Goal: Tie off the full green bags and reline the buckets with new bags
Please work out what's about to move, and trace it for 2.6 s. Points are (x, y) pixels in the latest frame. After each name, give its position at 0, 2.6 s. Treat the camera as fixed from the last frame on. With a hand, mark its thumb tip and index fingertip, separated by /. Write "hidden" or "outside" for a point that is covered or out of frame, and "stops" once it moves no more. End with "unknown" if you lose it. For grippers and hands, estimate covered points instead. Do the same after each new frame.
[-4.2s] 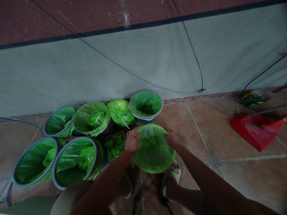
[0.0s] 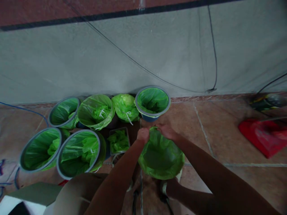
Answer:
pale blue bucket with green liner: (161, 154) (152, 151)
left hand: (149, 132)/(150, 131) (135, 149)/(136, 145)

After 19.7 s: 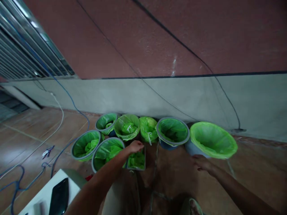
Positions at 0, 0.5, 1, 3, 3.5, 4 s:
black bucket: (128, 130) (126, 130) (128, 126) hidden (171, 186) (171, 186)
full green bag with white drawstring: (127, 127) (126, 128) (129, 124) hidden (169, 177) (169, 175)
left hand: (144, 148)/(143, 147) (115, 132)/(115, 132) unknown
right hand: (189, 158)/(190, 159) (134, 134)/(136, 138) (136, 131)/(136, 130) unknown

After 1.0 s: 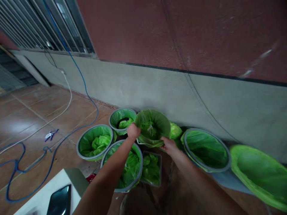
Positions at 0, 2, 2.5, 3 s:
black bucket: (152, 131) hidden outside outside
full green bag with white drawstring: (152, 128) hidden outside outside

